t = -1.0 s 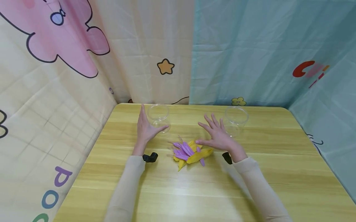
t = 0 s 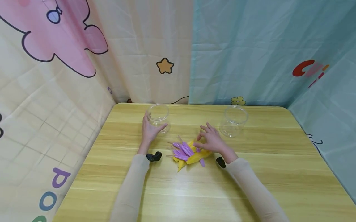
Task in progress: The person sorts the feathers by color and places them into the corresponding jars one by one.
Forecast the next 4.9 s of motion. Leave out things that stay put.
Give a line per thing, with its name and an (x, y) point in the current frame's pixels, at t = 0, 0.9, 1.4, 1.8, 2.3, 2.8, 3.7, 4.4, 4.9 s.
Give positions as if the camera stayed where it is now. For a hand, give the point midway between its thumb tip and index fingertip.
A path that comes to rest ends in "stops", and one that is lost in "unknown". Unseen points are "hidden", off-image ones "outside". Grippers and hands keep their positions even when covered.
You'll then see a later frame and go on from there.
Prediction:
purple feather: (200, 157) (199, 158) (200, 145) (198, 142) (180, 118) (166, 106) (159, 122) stops
right hand: (195, 144) (196, 148) (198, 139) (198, 128) (185, 106) (170, 97) (181, 133) (179, 142) (181, 141)

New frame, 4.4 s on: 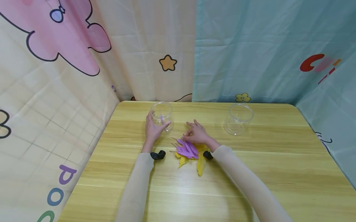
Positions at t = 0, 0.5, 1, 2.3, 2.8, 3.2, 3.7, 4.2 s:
purple feather: (191, 147) (189, 147) (189, 137) (162, 122) stops
right hand: (183, 140) (184, 139) (185, 125) (174, 105) (182, 129) (183, 138) (182, 141) (182, 136)

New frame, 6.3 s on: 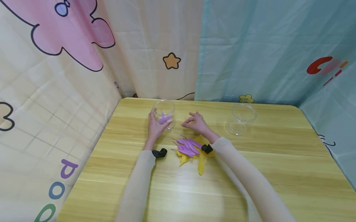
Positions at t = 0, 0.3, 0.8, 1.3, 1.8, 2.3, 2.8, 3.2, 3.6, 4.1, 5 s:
purple feather: (191, 147) (191, 147) (191, 148) (190, 147) (185, 135) (178, 110) (171, 101) (169, 113) (168, 120) hidden hidden
right hand: (182, 125) (181, 136) (181, 142) (182, 138) (181, 121) (180, 98) (172, 91) (168, 101) (174, 103) (182, 127) (185, 140)

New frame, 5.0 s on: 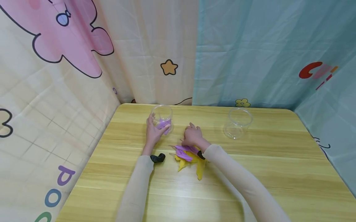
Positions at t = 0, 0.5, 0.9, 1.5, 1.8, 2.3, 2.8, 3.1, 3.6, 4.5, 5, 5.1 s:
purple feather: (191, 150) (191, 149) (184, 136) (168, 107) (165, 125) hidden hidden hidden hidden hidden hidden hidden
purple feather: (195, 150) (195, 150) (195, 150) (195, 150) (195, 150) (195, 150) (194, 150) (195, 150) (192, 142) (172, 110) (170, 107) (169, 108)
right hand: (183, 144) (183, 144) (179, 124) (170, 98) (169, 107) (180, 133) (183, 143) (183, 141) (182, 131) (173, 96) stops

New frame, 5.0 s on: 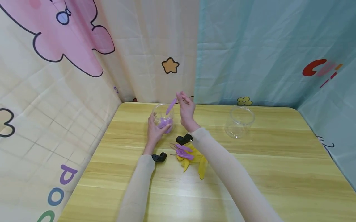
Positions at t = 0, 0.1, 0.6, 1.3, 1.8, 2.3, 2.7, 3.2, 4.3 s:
purple feather: (171, 106) (170, 107) (167, 122) hidden hidden hidden hidden hidden hidden
purple feather: (182, 152) (182, 152) (182, 152) (182, 152) (182, 153) (183, 154) (181, 143) (172, 115) (166, 123)
right hand: (175, 94) (174, 95) (172, 109) (176, 150) (175, 157) (176, 153) (173, 137) (169, 103) (172, 113)

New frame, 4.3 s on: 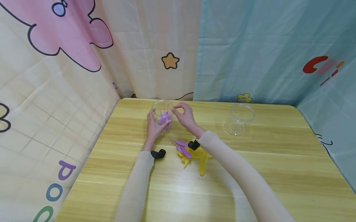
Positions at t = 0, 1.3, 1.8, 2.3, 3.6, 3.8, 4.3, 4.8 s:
purple feather: (182, 144) hidden (184, 145) (180, 128) (166, 119) hidden hidden hidden
right hand: (172, 109) (173, 144) (173, 139) (174, 119) (172, 111) (174, 129) (177, 146) (177, 148)

